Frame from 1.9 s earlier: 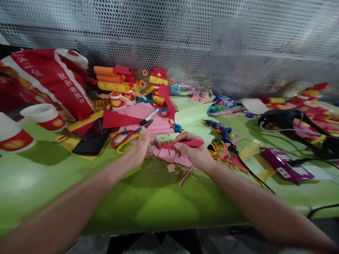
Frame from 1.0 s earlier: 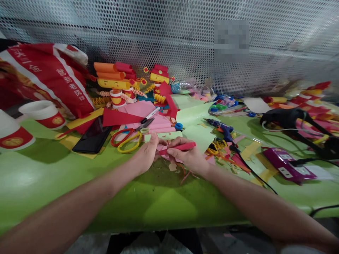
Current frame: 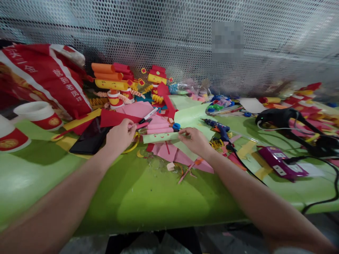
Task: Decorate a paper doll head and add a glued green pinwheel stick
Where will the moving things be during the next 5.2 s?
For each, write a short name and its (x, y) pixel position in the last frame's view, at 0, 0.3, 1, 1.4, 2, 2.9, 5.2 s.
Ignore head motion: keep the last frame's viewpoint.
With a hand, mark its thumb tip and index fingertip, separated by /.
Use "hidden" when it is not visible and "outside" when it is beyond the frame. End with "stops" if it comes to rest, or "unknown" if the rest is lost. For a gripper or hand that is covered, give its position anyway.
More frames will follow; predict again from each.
green and pink paper doll head: (160, 132) (159, 132) (162, 123) (162, 120) (161, 121) (164, 125) (143, 129)
left hand: (135, 128)/(132, 127) (137, 132)/(136, 131) (142, 128)/(140, 133) (141, 126)/(137, 129) (148, 132)/(146, 132) (155, 145)/(155, 146) unknown
right hand: (178, 137)/(177, 137) (177, 137)/(176, 140) (184, 129)/(183, 130) (186, 130)/(185, 129) (186, 131)/(186, 130) (186, 128)/(189, 125) (178, 136)/(179, 133)

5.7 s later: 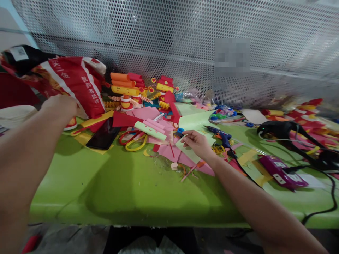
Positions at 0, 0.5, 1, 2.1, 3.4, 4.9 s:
green and pink paper doll head: (153, 128) (153, 128) (153, 128) (153, 128) (147, 125) (153, 119)
red and white paper cup: hidden (71, 106) (145, 100) (168, 145) (163, 148) (160, 148)
right hand: (182, 138)/(182, 135) (182, 139)/(181, 138) (183, 138)/(184, 133) (179, 142)/(173, 140) (157, 134)/(156, 134) (155, 128)/(158, 130)

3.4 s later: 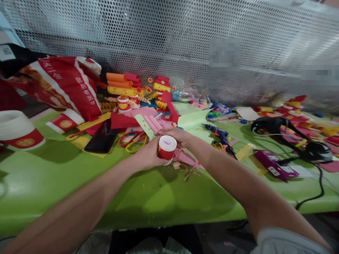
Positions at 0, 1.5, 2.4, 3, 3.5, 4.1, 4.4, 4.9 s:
green and pink paper doll head: (149, 126) (154, 119) (158, 115) (167, 110) (170, 121) (172, 128) (168, 127) (168, 129)
left hand: (170, 162)/(167, 138) (168, 162)/(166, 137) (168, 162)/(165, 138) (167, 160)/(164, 137) (162, 147)/(158, 136) (156, 143)/(157, 139) (155, 145)/(157, 141) (153, 147)/(160, 143)
right hand: (158, 135)/(157, 135) (155, 129)/(159, 130) (162, 121)/(162, 120) (180, 123)/(183, 125) (185, 139)/(186, 138) (188, 141)/(185, 142) (184, 143)/(180, 143) (181, 144)/(179, 141)

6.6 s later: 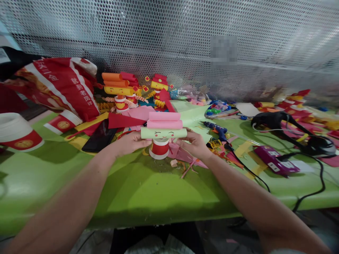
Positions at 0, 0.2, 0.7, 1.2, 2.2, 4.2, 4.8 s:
green and pink paper doll head: (164, 126) (158, 119) (140, 110) (138, 115) (145, 118) (138, 105) (138, 105)
red and white paper cup: (160, 147) (160, 147) (160, 147) (160, 147) (160, 147) (113, 113) (109, 113)
small light green paper sheet: (191, 150) (191, 150) (191, 150) (196, 141) (216, 110) (194, 106) (175, 111)
left hand: (154, 145)/(157, 144) (152, 135)/(154, 135) (137, 124)/(139, 121) (136, 126)/(136, 122) (130, 121)/(130, 122) (114, 115)/(92, 100) (179, 144)/(178, 136)
right hand: (176, 142)/(173, 141) (181, 135)/(178, 129) (204, 125)/(199, 123) (201, 154)/(186, 136) (226, 109)/(228, 117) (213, 116)/(209, 118) (192, 125)/(190, 127)

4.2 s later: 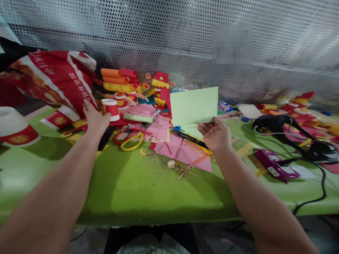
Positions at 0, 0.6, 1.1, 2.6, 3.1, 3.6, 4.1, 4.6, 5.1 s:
small light green paper sheet: (194, 107) (173, 112) (151, 123) (154, 125) (158, 75) (117, 129) stops
large light green paper sheet: (190, 113) (190, 113) (190, 113) (192, 99) (191, 107) (191, 120) (162, 121) (172, 133) (200, 114)
left hand: (111, 112)/(89, 96) (177, 145)/(176, 137) (163, 134)/(167, 139) (163, 140)/(162, 144) (166, 93)/(169, 105) (171, 119)/(177, 126) (161, 127)/(159, 118) (164, 138)/(164, 126) (153, 131)/(154, 125)
right hand: (213, 117)/(209, 119) (192, 126)/(189, 128) (174, 137)/(167, 144) (211, 84)/(209, 85) unknown

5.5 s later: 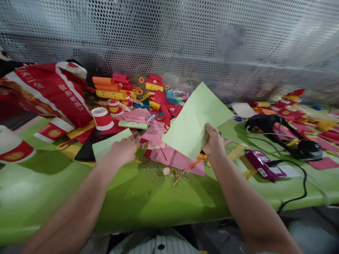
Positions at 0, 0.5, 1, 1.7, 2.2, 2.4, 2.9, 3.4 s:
small light green paper sheet: (110, 145) (100, 148) (140, 108) stops
large light green paper sheet: (197, 121) (193, 124) (189, 124) (192, 120) (190, 121) (190, 123) (193, 119) (187, 124)
red and yellow handled scissors: (139, 147) (139, 147) (139, 147) (131, 146) (126, 141) (122, 137) (118, 127) (142, 137)
left hand: (131, 153)/(138, 138) (126, 138)/(130, 139) (139, 116)/(141, 108) (125, 147)/(130, 132) unknown
right hand: (205, 125)/(208, 124) (202, 126)/(204, 125) (199, 127)/(202, 125) (202, 125)/(206, 125) (203, 125)/(206, 125) (203, 125)/(206, 126) (203, 125)/(205, 125) (197, 127)/(201, 127)

